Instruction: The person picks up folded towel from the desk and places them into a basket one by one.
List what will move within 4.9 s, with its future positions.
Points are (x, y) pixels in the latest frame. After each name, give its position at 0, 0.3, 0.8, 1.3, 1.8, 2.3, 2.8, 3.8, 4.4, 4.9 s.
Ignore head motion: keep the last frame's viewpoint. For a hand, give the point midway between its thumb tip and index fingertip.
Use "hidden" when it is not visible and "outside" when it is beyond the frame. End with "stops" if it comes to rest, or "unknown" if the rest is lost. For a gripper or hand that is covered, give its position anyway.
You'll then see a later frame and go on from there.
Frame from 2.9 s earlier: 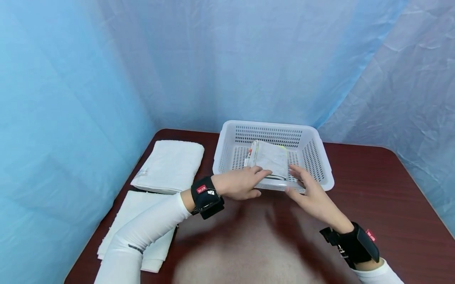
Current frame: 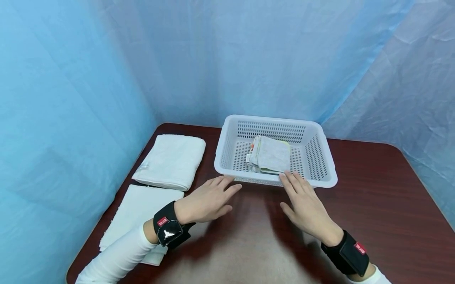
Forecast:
left hand: (238, 197) (233, 196) (228, 194) (222, 195) (218, 195) (212, 195) (204, 195) (193, 196) (187, 197) (183, 198)

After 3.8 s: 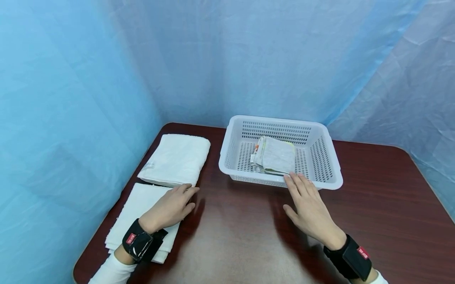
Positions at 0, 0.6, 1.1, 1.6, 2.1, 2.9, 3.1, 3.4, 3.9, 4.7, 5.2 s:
left hand: (197, 195) (192, 196) (188, 197) (184, 196) (179, 195) (173, 196) (173, 196) (170, 196) (164, 197) (155, 198) (144, 194)

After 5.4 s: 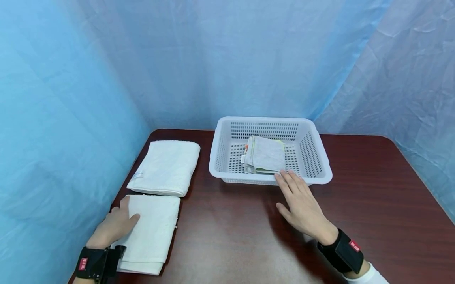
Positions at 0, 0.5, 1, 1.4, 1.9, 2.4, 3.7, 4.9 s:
folded white towel: (143, 232) (143, 232) (143, 232) (143, 233) (143, 233) (144, 233) (146, 233) (161, 239)
left hand: (133, 205) (131, 208) (133, 208) (132, 210) (139, 209) (136, 211) (134, 205) (150, 207)

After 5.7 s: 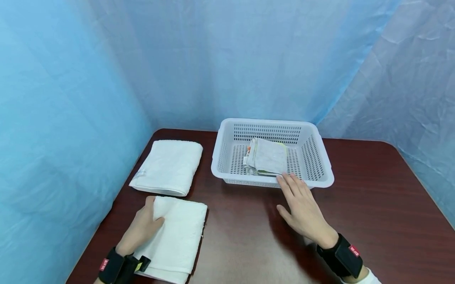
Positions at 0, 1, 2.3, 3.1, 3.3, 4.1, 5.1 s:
folded white towel: (171, 237) (182, 238) (200, 239) (209, 241) (211, 241) (218, 241) (227, 241)
left hand: (162, 207) (173, 206) (184, 205) (192, 205) (194, 205) (201, 205) (211, 206)
right hand: (280, 191) (280, 191) (280, 191) (280, 191) (280, 191) (283, 200) (270, 221)

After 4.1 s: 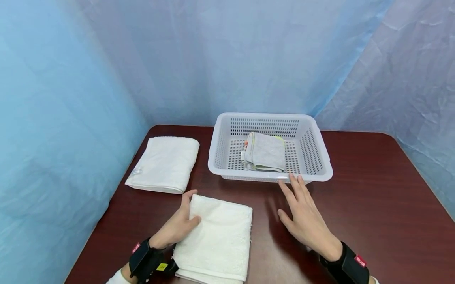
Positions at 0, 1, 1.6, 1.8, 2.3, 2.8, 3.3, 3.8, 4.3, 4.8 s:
folded white towel: (217, 238) (226, 238) (231, 239) (234, 239) (238, 241) (238, 242) (240, 241) (246, 236) (253, 225) (259, 207)
left hand: (199, 203) (208, 203) (214, 206) (217, 207) (221, 209) (222, 210) (223, 209) (227, 204) (232, 192) (236, 171)
right hand: (282, 195) (269, 217) (266, 220) (266, 219) (260, 223) (261, 222) (263, 221) (271, 215) (281, 200) (290, 181)

